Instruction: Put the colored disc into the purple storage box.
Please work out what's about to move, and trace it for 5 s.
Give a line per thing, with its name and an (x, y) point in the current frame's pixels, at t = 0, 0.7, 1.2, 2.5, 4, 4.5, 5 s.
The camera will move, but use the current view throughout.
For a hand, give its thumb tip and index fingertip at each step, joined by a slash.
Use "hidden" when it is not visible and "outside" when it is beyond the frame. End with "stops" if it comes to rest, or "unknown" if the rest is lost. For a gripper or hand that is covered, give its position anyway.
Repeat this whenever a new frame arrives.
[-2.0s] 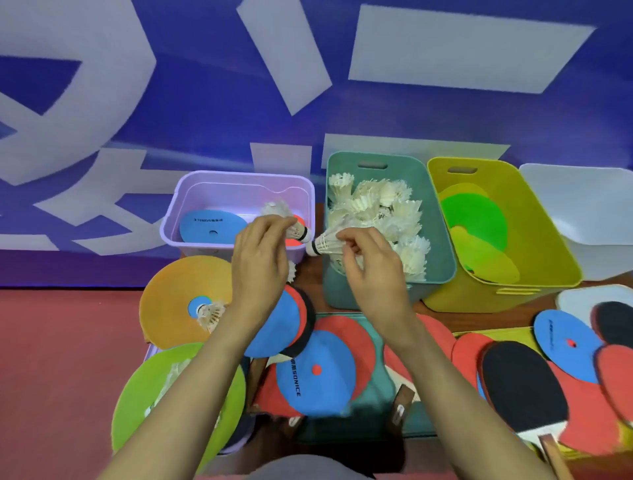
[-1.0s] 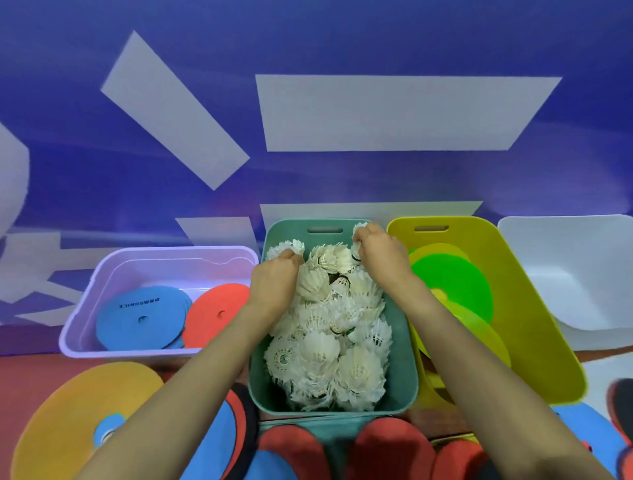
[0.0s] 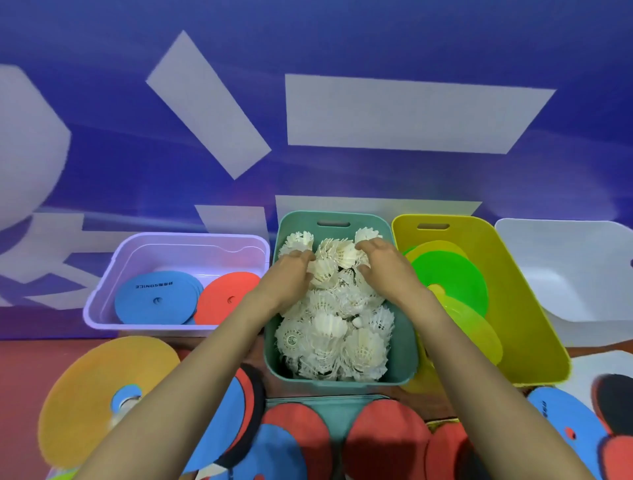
white shuttlecock: (129, 406) (135, 412) (139, 417) (303, 306) hidden hidden hidden
white shuttlecock: (215, 358) (215, 358) (197, 361) (393, 306) hidden hidden hidden
left hand: (309, 271)/(312, 255) (134, 393)/(137, 375) (126, 423)/(132, 399) (286, 298)/(292, 292) (322, 322)/(323, 292) (327, 339)/(321, 317) (189, 406)/(194, 376)
right hand: (363, 263)/(357, 243) (172, 389)/(165, 356) (202, 391)/(206, 355) (401, 314)/(392, 301) (354, 307)/(362, 275) (342, 336)/(351, 304) (210, 420)/(209, 379)

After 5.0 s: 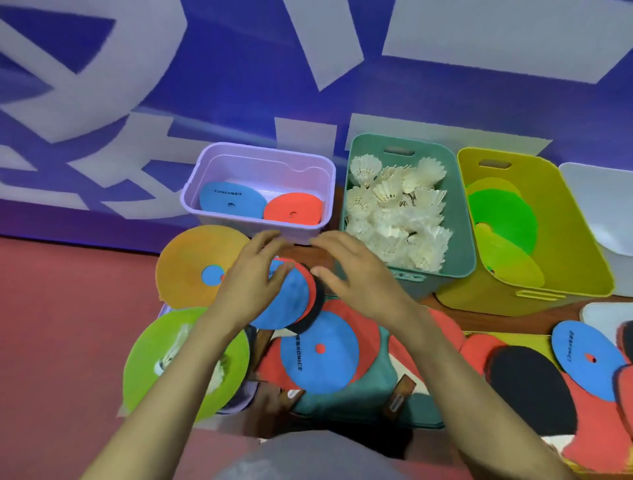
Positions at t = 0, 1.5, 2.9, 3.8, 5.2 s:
white shuttlecock: (175, 348) (224, 283) (371, 191) hidden hidden
white shuttlecock: (214, 376) (267, 313) (424, 180) (409, 190) hidden
left hand: (289, 263)/(291, 244) (223, 288)/(215, 290) (361, 198)/(367, 201) (379, 214)/(380, 198) (197, 338)/(193, 326)
right hand: (314, 268)/(310, 242) (273, 291)/(268, 289) (453, 167)/(446, 162) (407, 189)/(409, 176) (206, 341)/(205, 323)

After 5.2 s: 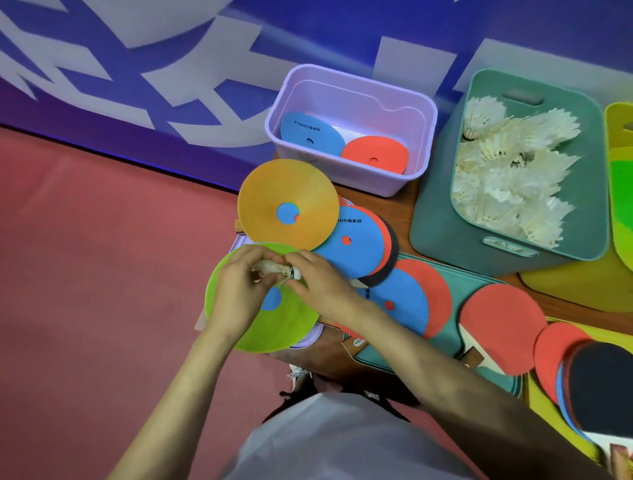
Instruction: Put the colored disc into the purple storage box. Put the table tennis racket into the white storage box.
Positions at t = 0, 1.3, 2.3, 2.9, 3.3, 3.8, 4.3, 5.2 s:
white shuttlecock: (276, 270) (593, 110) (560, 127) stops
flat blue disc: (395, 304) (395, 304) (395, 304) (395, 304) (395, 304) (395, 304) (398, 306) (427, 291)
left hand: (281, 275)/(283, 263) (547, 130)/(542, 99) (519, 162)/(528, 130) (567, 270)/(561, 259) (473, 328)/(473, 318) (369, 320)/(370, 302) (369, 324)/(375, 300) (378, 331)/(373, 301)
right hand: (285, 279)/(283, 261) (629, 104)/(615, 98) (556, 145)/(560, 129) (593, 262)/(595, 242) (536, 347)/(534, 326) (421, 314)/(432, 295) (419, 307)/(438, 290) (470, 294)/(464, 291)

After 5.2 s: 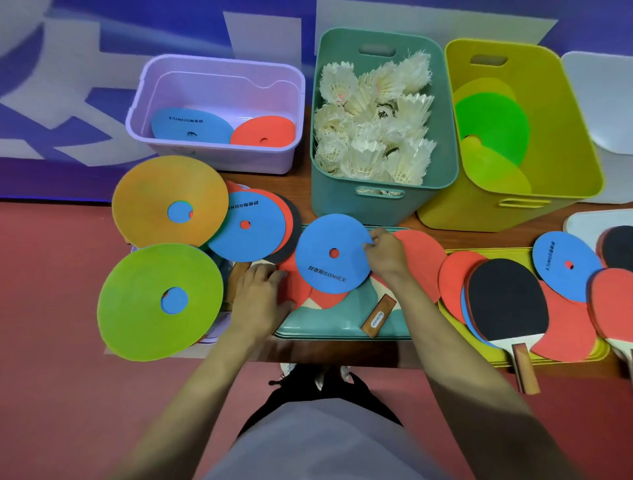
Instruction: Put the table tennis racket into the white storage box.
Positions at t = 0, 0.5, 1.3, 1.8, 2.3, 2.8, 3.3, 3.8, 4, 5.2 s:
flat blue disc: (334, 253) (342, 246) (360, 182) (295, 61) (303, 57) (292, 44) (257, 79) (196, 109) (197, 128) (192, 126)
flat red disc: (292, 282) (303, 270) (279, 202) (223, 117) (250, 62) (260, 119) (258, 133) stops
lime green disc cone: (162, 301) (162, 301) (162, 301) (162, 301) (162, 301) (162, 301) (162, 301) (162, 301) (162, 301) (186, 290)
left hand: (291, 303)/(283, 276) (296, 282)/(296, 286) (264, 156)/(267, 157) (191, 87)/(197, 88) (227, 71)/(237, 67) (233, 87)/(244, 83) (226, 78)/(227, 89) (150, 101)/(159, 90) (165, 119)/(168, 103) (138, 286)/(143, 254)
right hand: (371, 246)/(366, 244) (376, 238)/(368, 234) (364, 149)/(361, 155) (326, 10)/(325, 21) (339, 18)/(320, 18) (334, 20)/(315, 17) (291, 53)/(277, 45) (217, 109)/(217, 106) (217, 126)/(219, 132) (215, 244)/(211, 238)

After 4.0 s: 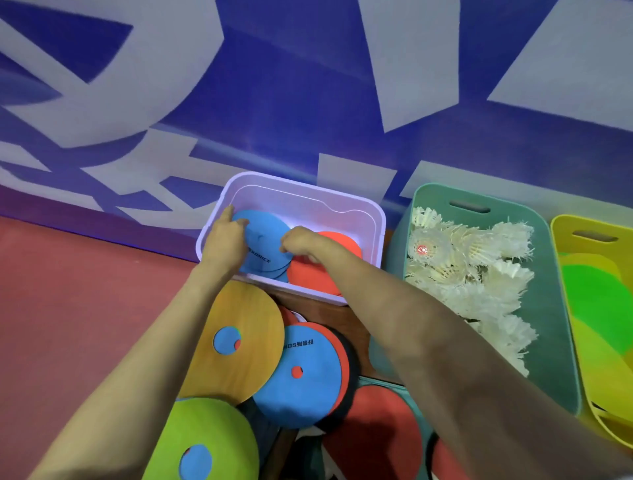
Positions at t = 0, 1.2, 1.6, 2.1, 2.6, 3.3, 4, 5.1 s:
lime green disc cone: (199, 450) (218, 457) (351, 395) outside outside (578, 314) (598, 323) (598, 323)
blue disc cone: hidden hidden (268, 390) (544, 402) outside (625, 387) (617, 405) (617, 405)
orange disc cone: (226, 340) (226, 340) (226, 340) (226, 340) (226, 340) (226, 340) (226, 340) (228, 326)
left hand: (234, 237)/(240, 218) (161, 466)/(178, 418) (270, 380)/(272, 382) (470, 337)/(466, 323) (586, 326)/(578, 318) (591, 362)/(577, 334) (399, 357)/(397, 328) (173, 348)/(154, 351)
right hand: (283, 249)/(284, 254) (260, 415)/(257, 403) (409, 350)/(395, 331) outside outside outside (458, 366)/(456, 321) (282, 325)/(292, 289)

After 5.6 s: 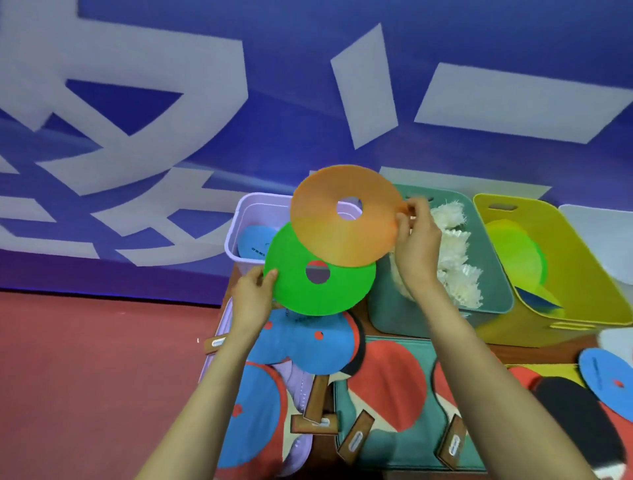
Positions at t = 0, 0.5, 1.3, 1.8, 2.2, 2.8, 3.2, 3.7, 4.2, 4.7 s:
orange disc cone: (349, 215) (534, 198) (527, 233) (515, 239) stops
bright green disc cone: (318, 272) (488, 275) (544, 291) (549, 290) (539, 296) stops
stacked blue and red flat discs: (321, 339) (321, 339) (321, 339) (321, 339) (321, 339) (321, 339) (321, 339) (318, 336) (326, 331) (306, 277)
left hand: (276, 269)/(279, 272) (441, 255)/(438, 247) (515, 283)/(506, 269) (540, 282)/(515, 276) (548, 277)/(537, 258) (287, 323)/(280, 307) (246, 364)/(230, 339) (296, 349)/(283, 331) (307, 336)/(308, 318) (274, 286)/(269, 267)
right hand: (405, 215)/(401, 210) (594, 222)/(589, 197) (559, 229)/(550, 214) (539, 244)/(529, 228) (546, 260)/(537, 241) (344, 322)/(338, 298) (299, 366)/(317, 331) (334, 336)/(354, 321) (338, 339)/(351, 322) (350, 269)/(342, 267)

